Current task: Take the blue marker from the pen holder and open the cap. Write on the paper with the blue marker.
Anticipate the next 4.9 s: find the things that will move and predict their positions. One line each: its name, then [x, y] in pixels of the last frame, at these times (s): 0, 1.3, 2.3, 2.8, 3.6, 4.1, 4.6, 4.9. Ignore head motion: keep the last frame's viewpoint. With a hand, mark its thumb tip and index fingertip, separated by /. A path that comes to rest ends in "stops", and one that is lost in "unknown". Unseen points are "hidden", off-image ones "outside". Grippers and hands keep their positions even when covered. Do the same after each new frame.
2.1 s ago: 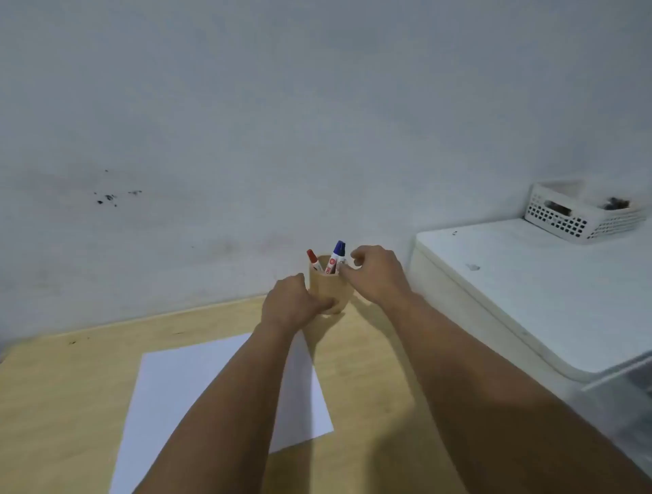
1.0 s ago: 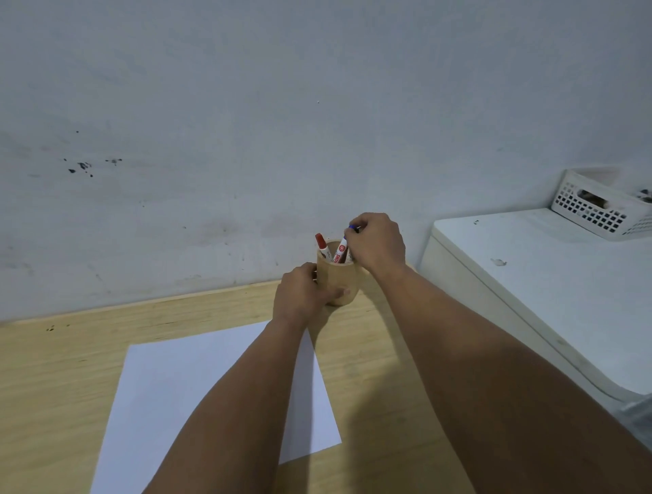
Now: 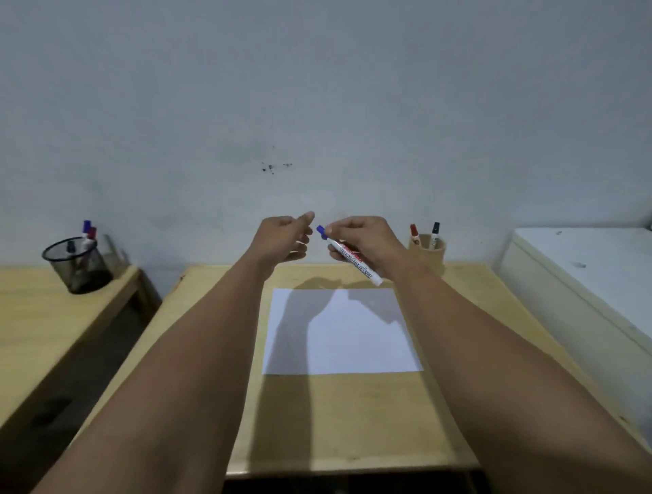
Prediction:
blue marker: [351, 258] [343, 281] [310, 269] [311, 268] [301, 278] stops
blue marker cap: [322, 231] hidden [258, 298] stops
left hand: [312, 212]/[310, 236] [243, 268]/[234, 278] [289, 352]/[281, 319] [286, 370]/[266, 306] [282, 361]/[269, 306] [278, 372]/[268, 307] stops
right hand: [329, 235]/[328, 236] [337, 270]/[329, 262] [294, 277]/[293, 287] [296, 276]/[295, 284] [283, 278]/[286, 290] [281, 279]/[283, 289] stops

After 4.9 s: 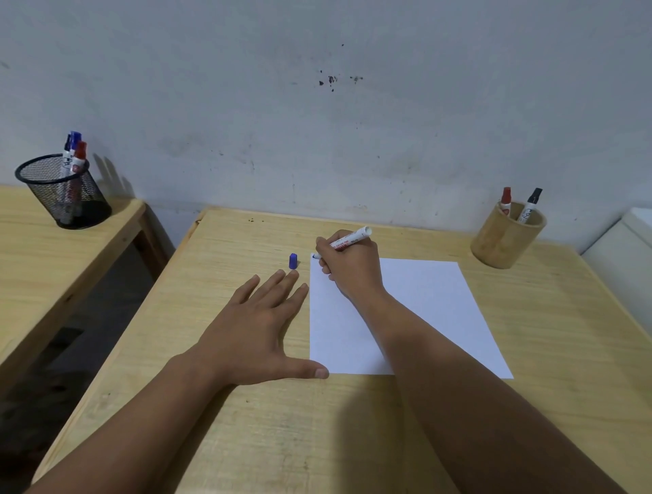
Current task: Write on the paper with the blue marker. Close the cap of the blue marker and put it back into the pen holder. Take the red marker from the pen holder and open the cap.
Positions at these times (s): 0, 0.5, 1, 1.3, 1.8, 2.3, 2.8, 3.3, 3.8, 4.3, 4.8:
blue marker: [343, 241] [350, 240] [353, 209] [353, 226] [339, 236] [370, 222] [531, 174] [549, 195] [533, 202] [518, 209] [518, 209]
red marker: [505, 208] [505, 208] [505, 208] [505, 208] [505, 208] [505, 208] [505, 208] [505, 208] [511, 205] [529, 181] [470, 203]
blue marker cap: [293, 261] [293, 261] [293, 261] [298, 246] [307, 218] [354, 209] [512, 155] [562, 165] [543, 179] [525, 192] [525, 192]
red marker cap: [506, 195] [506, 195] [506, 195] [506, 195] [506, 195] [506, 195] [506, 195] [506, 195] [510, 191] [544, 147] [441, 176]
left hand: [327, 368]/[309, 277] [327, 368]/[308, 277] [324, 331]/[305, 291] [298, 251]/[291, 235] [301, 214]/[305, 210] [348, 205]/[349, 204] [480, 195]/[476, 179] [525, 251]/[498, 225] [528, 249]/[501, 221] [535, 249]/[500, 221] [415, 152]/[399, 169]
right hand: [320, 241]/[322, 258] [325, 239]/[327, 251] [325, 214]/[328, 214] [351, 207]/[333, 203] [349, 248]/[340, 235] [372, 231]/[364, 220] [522, 185]/[519, 173] [544, 188]/[556, 180] [523, 182]/[521, 177] [536, 146]/[537, 153] [444, 189]/[431, 176]

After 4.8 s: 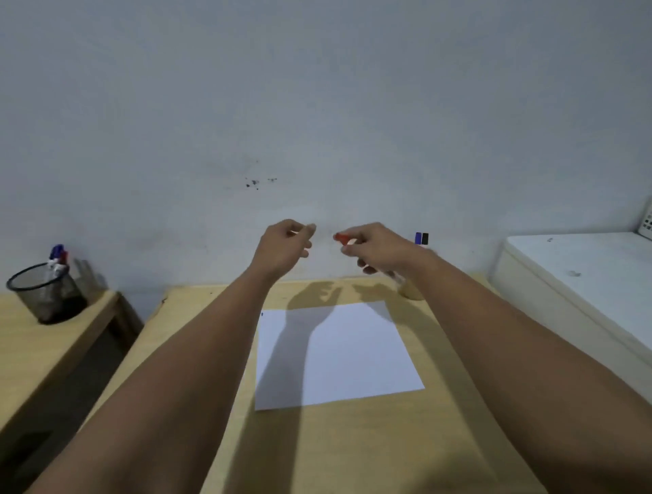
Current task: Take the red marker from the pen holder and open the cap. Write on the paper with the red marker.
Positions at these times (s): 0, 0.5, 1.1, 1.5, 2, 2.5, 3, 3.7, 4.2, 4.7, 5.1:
red marker: [367, 255] [260, 282] [269, 279] [273, 290] [317, 287] [310, 264] [296, 268] [295, 294] [293, 299] stops
red marker cap: [341, 238] [249, 280] [259, 277] hidden hidden hidden [240, 333] stops
left hand: [313, 227]/[309, 238] [247, 277]/[243, 292] [259, 265]/[250, 293] [265, 277]/[243, 297] [246, 319]/[230, 332] [250, 330]/[231, 336] [280, 392]/[247, 365] [269, 396]/[244, 367] [262, 401]/[238, 353] [260, 400]/[236, 348] [260, 400]/[232, 348]
right hand: [342, 248]/[335, 239] [262, 297]/[260, 286] [270, 289]/[271, 281] [273, 298]/[281, 309] [309, 275]/[302, 273] [307, 272]/[287, 262] [284, 273]/[282, 283] [272, 291]/[278, 304] [274, 301]/[279, 314] [271, 304]/[276, 316] [269, 304]/[272, 315]

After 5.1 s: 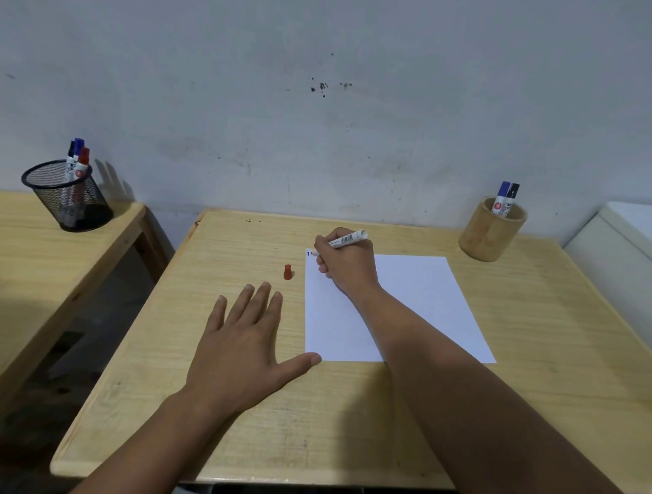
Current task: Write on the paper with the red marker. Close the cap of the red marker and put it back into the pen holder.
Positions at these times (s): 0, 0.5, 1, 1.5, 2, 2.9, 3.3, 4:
red marker: [341, 241] [340, 242] [349, 234] [364, 224] [376, 240] [441, 221] [492, 202] [500, 197]
red marker cap: [288, 271] [288, 271] [288, 271] [318, 244] [354, 212] [433, 206] [485, 192] [503, 179]
left hand: [318, 352]/[279, 286] [318, 352]/[279, 287] [320, 345]/[283, 292] [288, 263]/[292, 266] [351, 200]/[347, 208] [432, 196]/[425, 204] [486, 177]/[479, 187] [500, 246]/[483, 224]
right hand: [319, 243]/[322, 255] [318, 245]/[321, 258] [320, 232]/[329, 242] [380, 218]/[356, 204] [379, 250]/[381, 240] [442, 231]/[447, 223] [485, 211]/[492, 201] [510, 178]/[511, 194]

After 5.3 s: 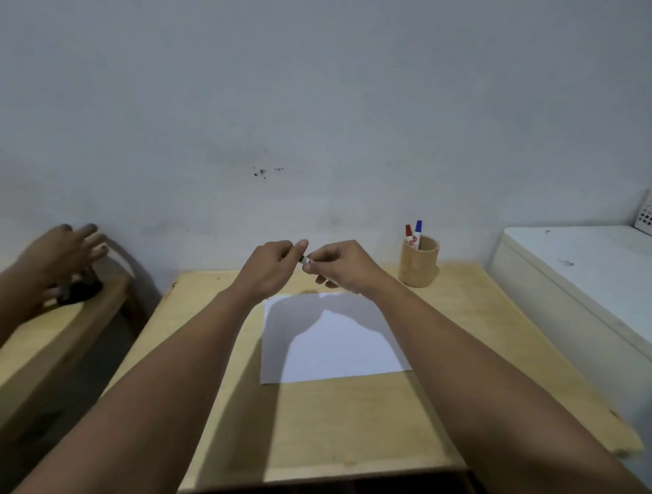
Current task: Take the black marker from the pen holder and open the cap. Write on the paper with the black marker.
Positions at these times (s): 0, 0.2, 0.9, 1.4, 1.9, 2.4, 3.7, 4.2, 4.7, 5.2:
black marker: [309, 263] [273, 269] [279, 269] [322, 278] [316, 240] [303, 269] [293, 283] [297, 281] [297, 268] [313, 284]
black marker cap: [303, 259] [293, 260] [258, 266] [252, 302] [250, 315] [250, 315] [250, 315] [250, 315] [250, 315] [268, 300]
left hand: [304, 238]/[291, 269] [268, 252]/[266, 280] [263, 254]/[242, 271] [255, 303]/[241, 312] [254, 307]/[228, 313] [269, 366]/[245, 345] [266, 372]/[236, 327] [265, 372]/[235, 327] [258, 344]/[238, 324] [251, 309]/[252, 308]
right hand: [305, 269]/[307, 268] [270, 278]/[273, 276] [273, 272]/[276, 273] [316, 269]/[308, 266] [306, 249]/[304, 251] [285, 266]/[286, 279] [276, 288]/[280, 297] [281, 285]/[286, 293] [268, 260]/[279, 277] [300, 273]/[296, 264]

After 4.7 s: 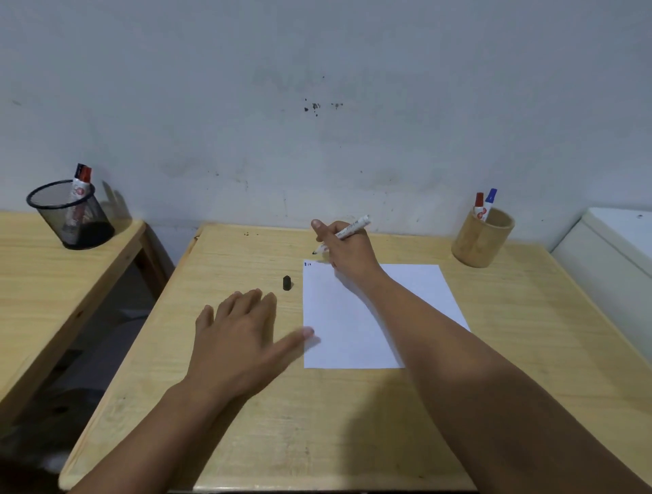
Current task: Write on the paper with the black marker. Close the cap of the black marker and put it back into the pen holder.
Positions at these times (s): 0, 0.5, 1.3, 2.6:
black marker: [344, 233] [368, 256] [378, 258] [524, 186]
black marker cap: [287, 282] [312, 268] [358, 242] [531, 149]
left hand: [310, 327]/[275, 295] [288, 277]/[289, 276] [356, 234]/[352, 236] [461, 213]/[446, 198]
right hand: [313, 221]/[322, 243] [355, 242]/[349, 231] [376, 267]/[376, 258] [520, 177]/[526, 170]

